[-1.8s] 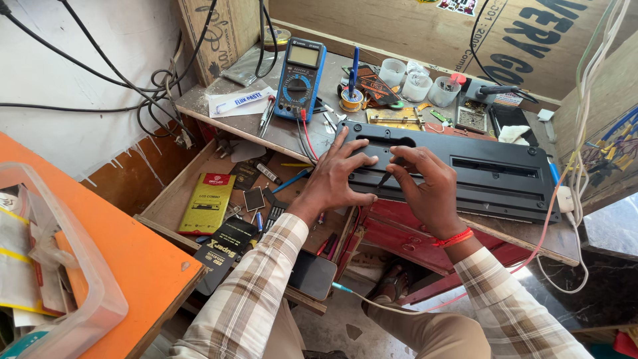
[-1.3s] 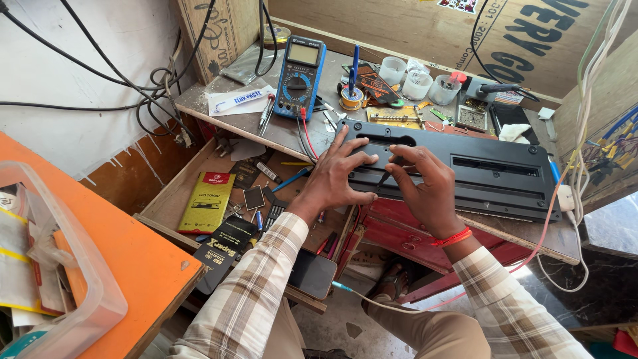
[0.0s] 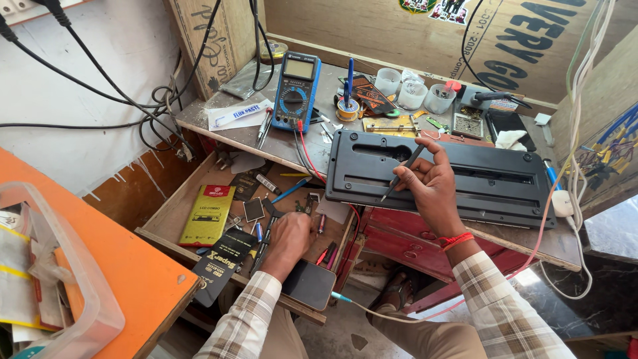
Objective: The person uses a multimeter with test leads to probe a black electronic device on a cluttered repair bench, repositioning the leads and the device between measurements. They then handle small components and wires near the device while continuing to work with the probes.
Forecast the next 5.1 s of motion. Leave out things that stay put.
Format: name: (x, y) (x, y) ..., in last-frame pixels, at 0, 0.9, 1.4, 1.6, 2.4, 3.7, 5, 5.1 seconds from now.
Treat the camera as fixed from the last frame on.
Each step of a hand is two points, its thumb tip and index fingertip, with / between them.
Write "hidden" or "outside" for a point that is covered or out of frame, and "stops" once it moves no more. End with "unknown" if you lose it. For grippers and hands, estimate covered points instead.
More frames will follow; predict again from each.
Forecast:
slim dark precision screwdriver: (403, 172) (402, 173) (402, 174) (403, 174) (403, 173) (354, 167) (342, 167) (341, 170)
left hand: (313, 234)/(311, 230) (324, 191)/(321, 188) (328, 191)/(327, 188) (328, 191)/(327, 188) (329, 197)/(329, 193) (334, 196)/(333, 189) stops
right hand: (402, 168)/(417, 140) (401, 169)/(415, 142) (402, 170)/(417, 144) (402, 170)/(417, 143) (401, 170)/(417, 142) (351, 169)/(365, 140) (335, 178)/(344, 139) (335, 178)/(342, 146)

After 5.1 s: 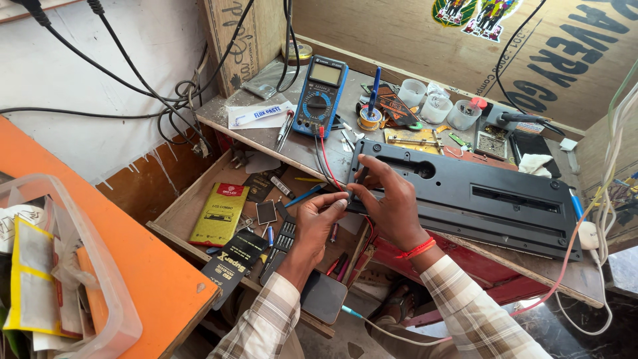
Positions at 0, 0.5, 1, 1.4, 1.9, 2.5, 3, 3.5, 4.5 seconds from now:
slim dark precision screwdriver: (358, 179) (357, 182) (353, 179) (349, 185) (351, 184) (350, 183) (352, 181) (352, 183) (347, 188)
right hand: (351, 187)/(362, 156) (356, 178)/(361, 157) (354, 178)/(356, 165) (345, 179)/(352, 168) (349, 175)/(359, 171) (350, 179)/(354, 169) (347, 178)/(362, 167) (346, 180)/(361, 171) (343, 184)/(352, 176)

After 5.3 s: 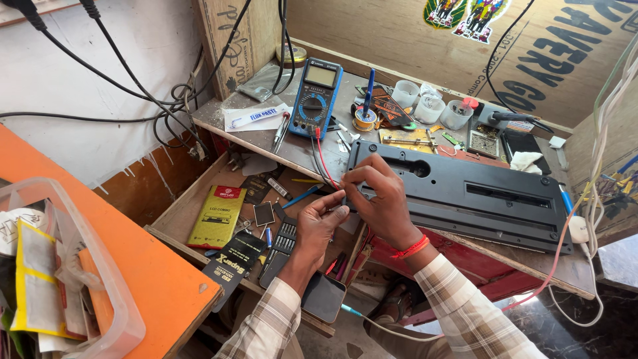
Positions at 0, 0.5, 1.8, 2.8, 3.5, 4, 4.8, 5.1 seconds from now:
slim dark precision screwdriver: (346, 191) (347, 186) (345, 186) (346, 186) (402, 161) (441, 170) (427, 175) (428, 176)
left hand: (347, 209)/(344, 192) (346, 209)/(343, 193) (347, 211)/(344, 193) (346, 209)/(344, 192) (347, 206)/(346, 188) (317, 226)/(315, 226) (307, 235)/(307, 236) (306, 234)/(307, 236)
right hand: (343, 182)/(347, 177) (340, 186)/(350, 170) (343, 179)/(342, 167) (348, 181)/(352, 173) (409, 153)/(428, 140) (456, 158)/(470, 145) (442, 162)/(454, 149) (442, 163)/(454, 149)

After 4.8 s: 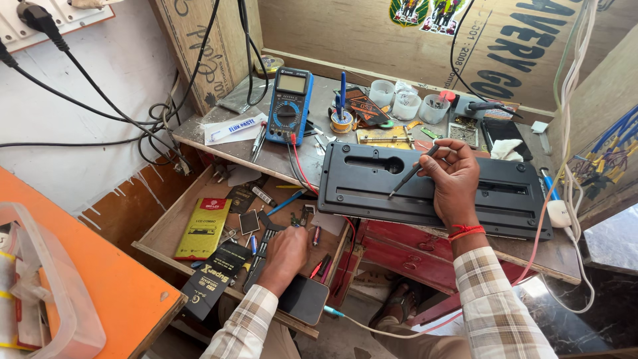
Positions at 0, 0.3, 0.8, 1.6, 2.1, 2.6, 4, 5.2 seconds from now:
slim dark precision screwdriver: (413, 172) (413, 172) (425, 178) (441, 183) (448, 179) (385, 115) (362, 131) (356, 134)
left hand: (302, 241)/(302, 242) (301, 241)/(302, 242) (304, 175)/(300, 178) (350, 147)/(349, 143) (347, 144)/(350, 142) (349, 151)/(351, 147) (349, 156)/(351, 150) (345, 155)/(348, 149)
right hand: (425, 157)/(436, 142) (425, 158)/(436, 143) (435, 162)/(443, 146) (451, 166)/(458, 149) (459, 163)/(468, 148) (397, 102)/(410, 85) (364, 121)/(378, 105) (363, 124)/(363, 109)

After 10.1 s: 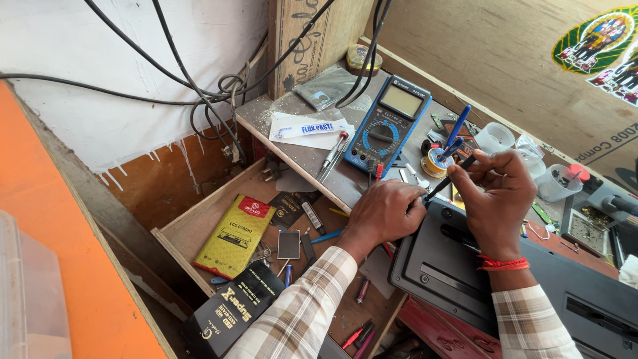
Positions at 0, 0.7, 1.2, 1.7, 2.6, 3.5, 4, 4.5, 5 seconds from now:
slim dark precision screwdriver: (449, 177) (497, 170) (520, 258) (512, 256) (501, 253) (497, 251) (487, 246) (476, 245) (474, 241)
left hand: (419, 200)/(423, 193) (414, 194)/(417, 185) (403, 180)/(403, 167) (337, 284)/(340, 281) (335, 291)/(335, 284) (413, 327)/(412, 321) (470, 317)/(490, 303) (460, 303)/(495, 285) (462, 305)/(486, 282)
right hand: (454, 167)/(477, 163) (509, 161)/(544, 160) (542, 245)/(558, 229) (533, 238)/(550, 224) (518, 236)/(533, 223) (511, 235)/(528, 221) (501, 233)/(517, 218) (491, 228)/(507, 215) (487, 227)/(501, 213)

